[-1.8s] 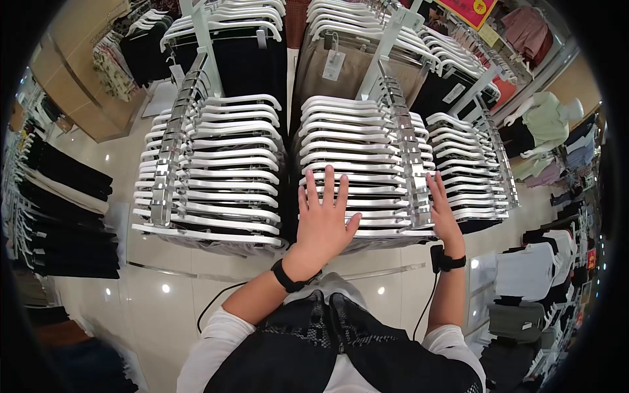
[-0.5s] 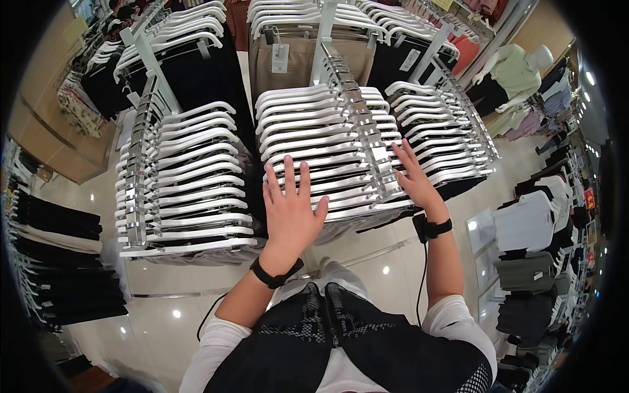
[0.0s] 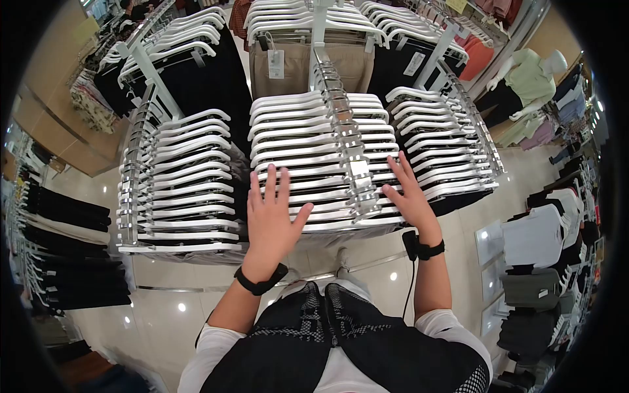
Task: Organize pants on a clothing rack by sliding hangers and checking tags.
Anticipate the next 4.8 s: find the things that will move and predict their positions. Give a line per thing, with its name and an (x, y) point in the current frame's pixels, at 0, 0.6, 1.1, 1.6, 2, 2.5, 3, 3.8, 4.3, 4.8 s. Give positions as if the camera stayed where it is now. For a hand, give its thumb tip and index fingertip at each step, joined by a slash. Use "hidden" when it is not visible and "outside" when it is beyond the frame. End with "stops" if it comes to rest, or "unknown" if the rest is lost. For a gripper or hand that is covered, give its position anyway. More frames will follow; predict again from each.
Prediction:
bunch of grey pants on white hangers: (322, 162) (343, 157) (347, 161) (348, 163) (347, 161) (344, 158) (342, 157) (338, 154) (340, 156) (342, 158)
left hand: (307, 207)/(281, 169) (294, 188)/(251, 176) (283, 192)/(254, 182) (278, 196)/(252, 184) (279, 192)/(252, 181) stops
right hand: (383, 189)/(389, 158) (390, 192)/(393, 155) (392, 190)/(398, 149) (396, 188)/(401, 147) stops

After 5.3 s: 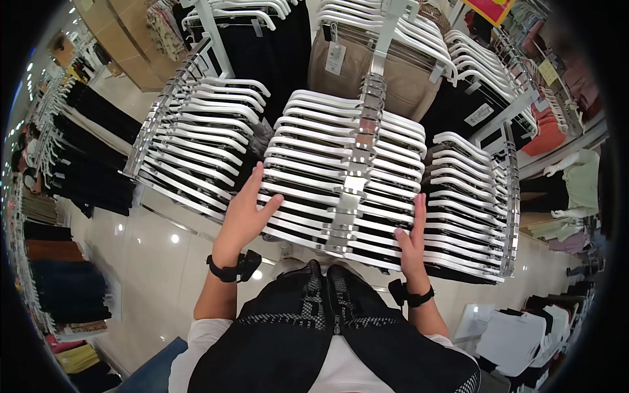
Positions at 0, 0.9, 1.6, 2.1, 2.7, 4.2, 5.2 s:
bunch of grey pants on white hangers: (344, 175) (327, 170) (325, 170) (326, 172) (327, 171) (341, 178) (365, 190)
left hand: (279, 198)/(258, 163) (277, 205)/(261, 159) (276, 206)/(261, 159) (275, 206)/(260, 159) (276, 205)/(261, 159) (267, 195)/(273, 166) (285, 210)/(304, 182)
right hand: (398, 230)/(417, 196) (405, 225)/(420, 201) (403, 224)/(420, 202) (404, 225)/(420, 203) (405, 224)/(418, 204) (402, 238)/(415, 214) (390, 257)/(406, 227)

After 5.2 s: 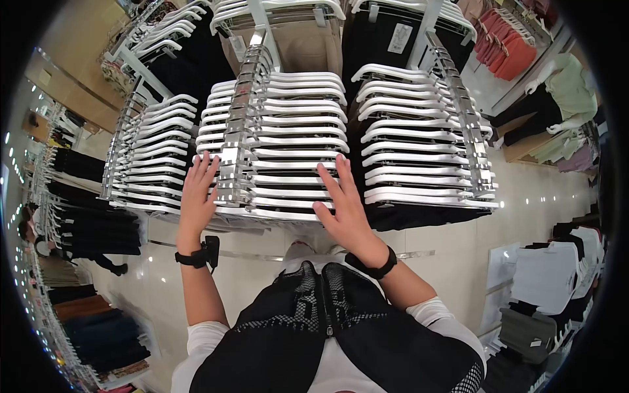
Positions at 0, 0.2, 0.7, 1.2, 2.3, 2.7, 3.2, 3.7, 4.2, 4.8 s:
left hand: (215, 188)/(219, 158) (215, 187)/(210, 152) (216, 181)/(206, 152) (222, 178)/(205, 153) (223, 191)/(207, 157) (223, 195)/(210, 161) (208, 195)/(197, 161) (202, 186)/(190, 159) (202, 193)/(193, 175) (194, 168)/(195, 151)
right hand: (318, 204)/(320, 167) (326, 209)/(339, 169) (325, 208)/(329, 176) (325, 207)/(327, 176) (346, 196)/(347, 163) (347, 192)/(351, 169) (340, 193)/(352, 167) (326, 181)/(343, 154) (332, 189)/(345, 155) (327, 165)/(340, 137)

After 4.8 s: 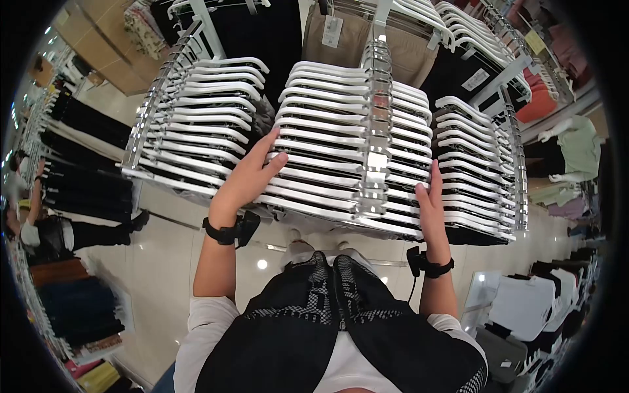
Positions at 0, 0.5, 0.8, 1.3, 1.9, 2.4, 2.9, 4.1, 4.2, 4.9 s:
bunch of grey pants on white hangers: (352, 145) (349, 146) (350, 148) (365, 151) stops
bunch of black and beige pants on white hangers: (476, 172) (476, 172) (476, 172) (476, 172) (476, 172) (477, 178) (474, 177) (479, 182) (481, 185) (478, 179)
left hand: (285, 154)/(277, 131) (291, 169)/(273, 129) (285, 167)/(271, 132) (307, 208)/(294, 185) (428, 258)/(437, 246) (467, 215)/(472, 197) (463, 205)/(469, 189) (483, 234)/(475, 224) (486, 236)/(479, 228) (486, 223)/(475, 213)
right hand: (422, 184)/(433, 160) (423, 205)/(433, 184) (421, 206)/(434, 186) (481, 255)/(477, 244) (517, 266)/(517, 256) (509, 238)/(520, 225) (538, 209)/(532, 192) (524, 211)/(516, 190) (528, 225)/(522, 205) (519, 241)/(511, 222)

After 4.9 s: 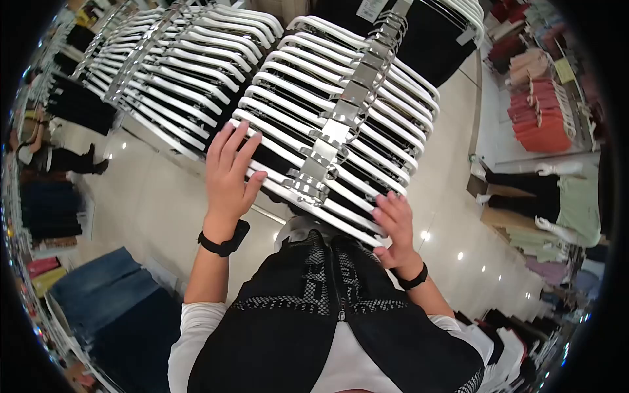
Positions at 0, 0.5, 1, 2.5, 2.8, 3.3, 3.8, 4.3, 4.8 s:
bunch of black and beige pants on white hangers: (334, 123) (331, 118) (333, 119) (374, 130) stops
left hand: (269, 165)/(257, 146) (268, 157)/(266, 126) (283, 147)/(280, 106) (226, 228)/(224, 227) (288, 269)/(287, 274) (351, 229)/(351, 234) (386, 201)/(383, 203) (423, 129)/(418, 129) (418, 85)/(412, 88)
right hand: (377, 246)/(372, 207) (377, 228)/(389, 187) (409, 200)/(411, 166) (458, 148)/(446, 122) (456, 142)/(443, 114) (474, 87)/(462, 72) (486, 78)/(475, 72) (475, 74)/(466, 66) (449, 46)/(440, 40)

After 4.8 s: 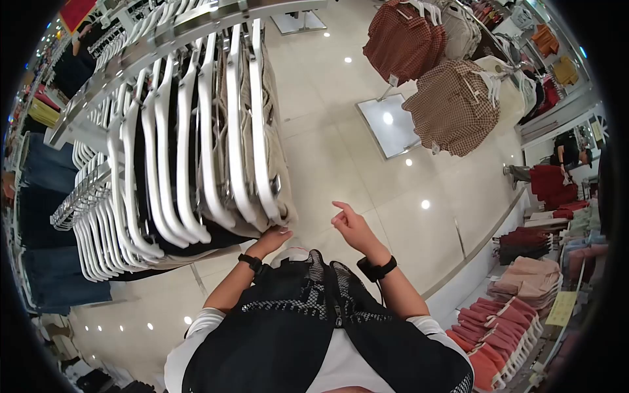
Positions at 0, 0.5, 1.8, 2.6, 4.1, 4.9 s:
black pants with tag on white hanger: hidden (230, 49) (230, 49) (230, 49) (233, 1) outside
left hand: (290, 233)/(288, 231) (290, 216)/(282, 216) (290, 123)/(290, 126) (239, 74)/(223, 92) (231, 11)/(213, 23) (236, 12)/(222, 16)
right hand: (333, 222)/(333, 206) (375, 168)/(369, 158) (335, 79)/(329, 81) (265, 19)/(256, 17) outside outside

